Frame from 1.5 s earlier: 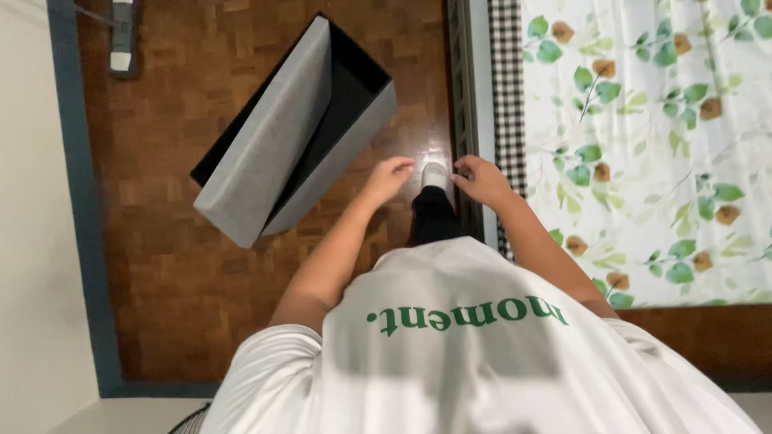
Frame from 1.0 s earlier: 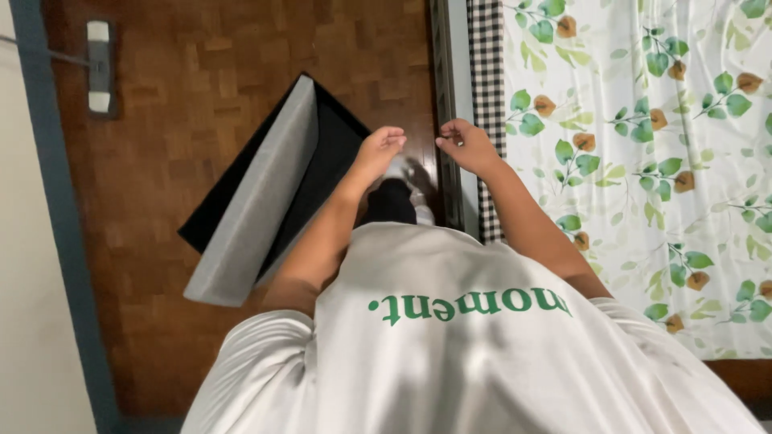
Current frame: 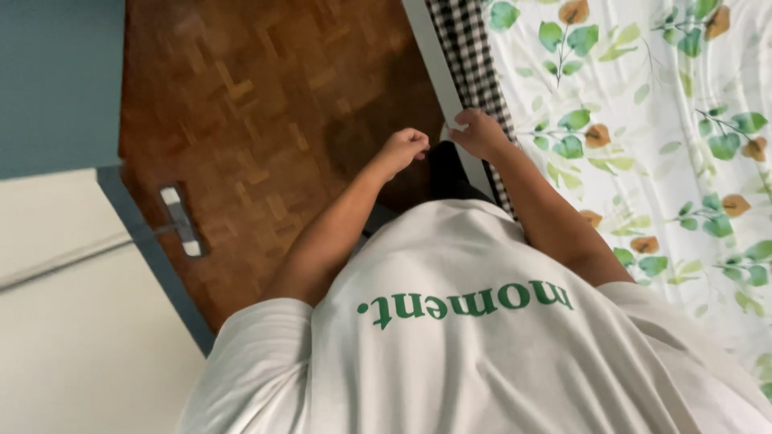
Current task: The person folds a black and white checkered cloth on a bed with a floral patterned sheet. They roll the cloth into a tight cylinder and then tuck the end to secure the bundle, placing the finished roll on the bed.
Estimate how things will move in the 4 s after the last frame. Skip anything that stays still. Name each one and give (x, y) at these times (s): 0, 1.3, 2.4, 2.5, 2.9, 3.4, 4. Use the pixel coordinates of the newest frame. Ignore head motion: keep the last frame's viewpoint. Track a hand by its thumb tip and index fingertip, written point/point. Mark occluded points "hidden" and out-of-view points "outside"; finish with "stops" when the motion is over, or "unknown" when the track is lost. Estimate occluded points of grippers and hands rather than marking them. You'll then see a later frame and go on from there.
black and white checkered cloth: (473, 66) (500, 180) (491, 173) (490, 174) (491, 174) (492, 187) (497, 147)
left hand: (428, 141)/(428, 140) (472, 60)/(465, 81) (450, 43)/(452, 32) (448, 43)/(448, 29) (451, 36)/(453, 26) (462, 43)/(463, 48) outside
right hand: (448, 133)/(461, 120) (501, 132)/(491, 131) (491, 130)/(476, 128) (483, 129)/(468, 135) (480, 102)/(510, 102) (476, 100)/(507, 100) (512, 187)/(533, 201)

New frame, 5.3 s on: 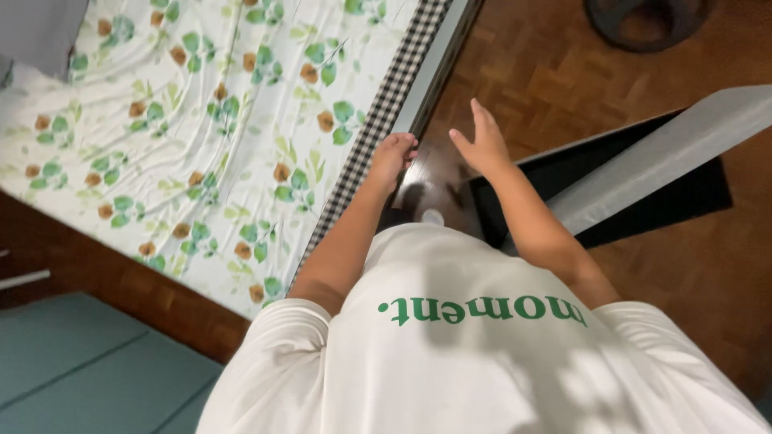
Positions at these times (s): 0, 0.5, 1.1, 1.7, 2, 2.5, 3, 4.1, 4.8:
black and white checkered cloth: (379, 121) (379, 121) (379, 121) (379, 121) (379, 121) outside outside outside outside
left hand: (409, 138)/(412, 138) (445, 33)/(446, 36) outside outside outside outside outside outside outside
right hand: (452, 133)/(475, 100) (476, 33)/(501, 3) outside outside outside outside outside outside outside

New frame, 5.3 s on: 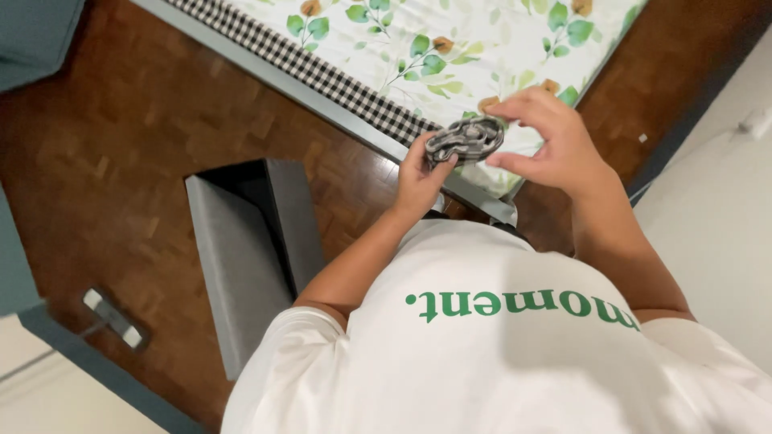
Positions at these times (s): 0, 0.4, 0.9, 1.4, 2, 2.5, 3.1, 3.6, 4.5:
black and white checkered cloth: (362, 102) (454, 137) (552, 200) (566, 217) (660, 191) (711, 190) (663, 211) (650, 202) (627, 173)
left hand: (457, 159)/(445, 135) (495, 176)/(475, 168) (551, 209)/(522, 190) (548, 210)/(515, 202) (544, 183)/(529, 191) (632, 208)/(560, 177) (600, 205)/(555, 194) (596, 195)/(546, 184) (535, 173)/(532, 184)
right hand: (483, 165)/(487, 110) (506, 181)/(493, 149) (557, 208)/(543, 191) (552, 197)/(544, 185) (637, 197)/(598, 179) (628, 179)/(606, 164) (604, 176)/(586, 174) (591, 159)/(581, 163) (571, 127)/(575, 147)

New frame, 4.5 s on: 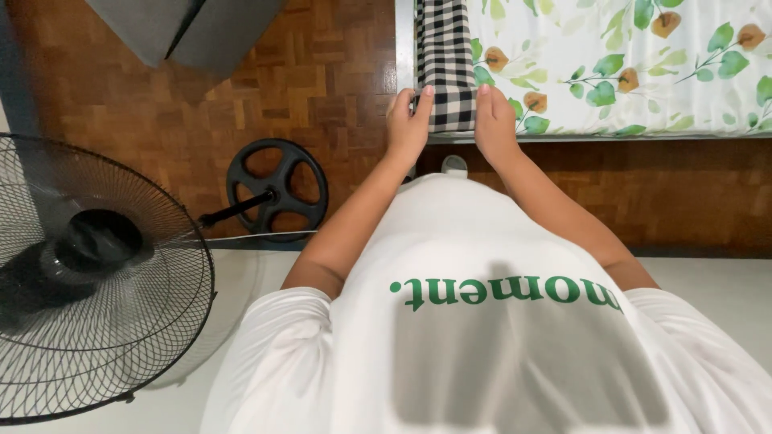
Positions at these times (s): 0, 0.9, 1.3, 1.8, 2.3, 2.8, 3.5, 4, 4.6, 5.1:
black and white checkered cloth: (446, 78) (469, 72) (457, 28) (453, 6) outside outside outside outside outside outside
left hand: (430, 87)/(424, 102) (464, 81)/(460, 87) (452, 40)/(454, 36) (440, 26)/(453, 35) (464, 9)/(463, 14) outside outside outside (449, 11)/outside outside
right hand: (488, 85)/(474, 110) (506, 78)/(495, 81) (461, 84)/(474, 28) (463, 50)/(472, 28) outside/(495, 22) outside (482, 27)/outside (483, 39)/outside (482, 28)/outside outside

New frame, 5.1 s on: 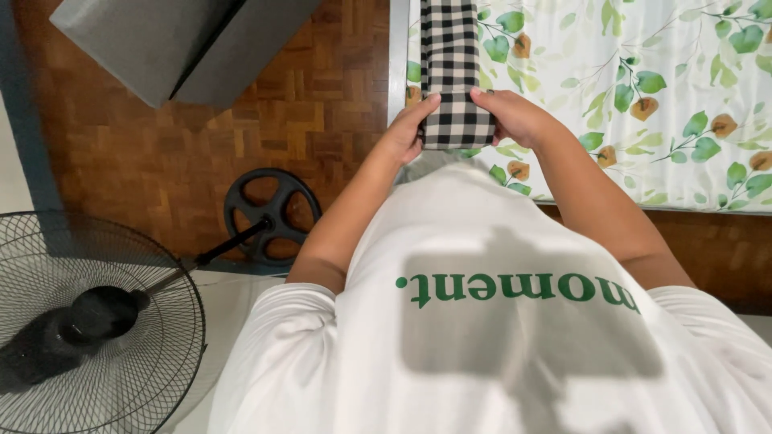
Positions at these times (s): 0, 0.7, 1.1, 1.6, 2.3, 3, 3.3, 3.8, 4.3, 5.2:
black and white checkered cloth: (455, 102) (443, 96) (445, 117) (456, 107) (448, 89) (449, 103) (445, 101) (444, 119) (450, 103) (451, 93)
left hand: (436, 97)/(444, 99) (430, 87)/(428, 103) (432, 96)/(445, 106) (417, 101)/(446, 105) (421, 76)/(441, 81) (442, 97)/(442, 96) (429, 79)/(440, 87) (411, 80)/(445, 96) (411, 84)/(432, 89) (443, 73)/(436, 73)
right hand: (469, 89)/(469, 107) (448, 143)/(443, 95) (452, 168)/(449, 119) (467, 114)/(472, 102) (446, 128)/(466, 72) (457, 120)/(471, 94) (448, 145)/(465, 85) (449, 156)/(454, 106) (459, 101)/(463, 96) (467, 85)/(476, 67)

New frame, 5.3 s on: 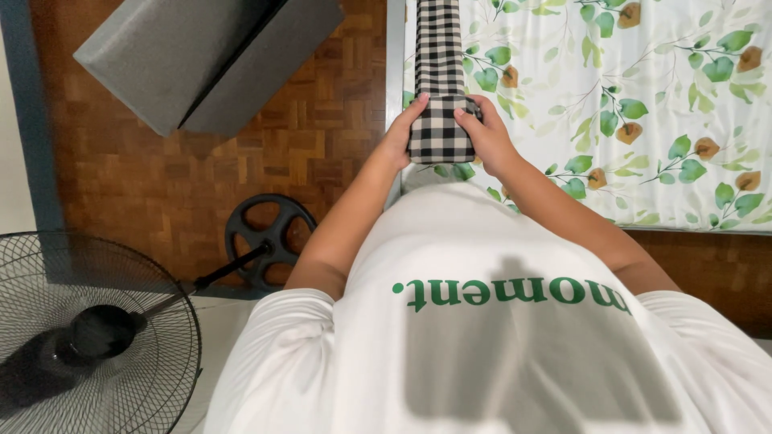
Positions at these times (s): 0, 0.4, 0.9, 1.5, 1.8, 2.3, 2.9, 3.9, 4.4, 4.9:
left hand: (428, 90)/(433, 99) (433, 96)/(430, 109) (447, 94)/(431, 100) (450, 104)/(419, 99) (450, 99)/(435, 107) (467, 113)/(435, 91) (458, 91)/(440, 105) (433, 95)/(438, 93) (450, 108)/(424, 90) (449, 135)/(423, 72)
right hand: (454, 108)/(461, 95) (446, 125)/(467, 88) (460, 108)/(459, 96) (447, 130)/(462, 91) (452, 118)/(466, 97) (473, 92)/(481, 95) (454, 113)/(475, 87) (444, 132)/(468, 81) (454, 103)/(471, 82) (468, 96)/(468, 86)

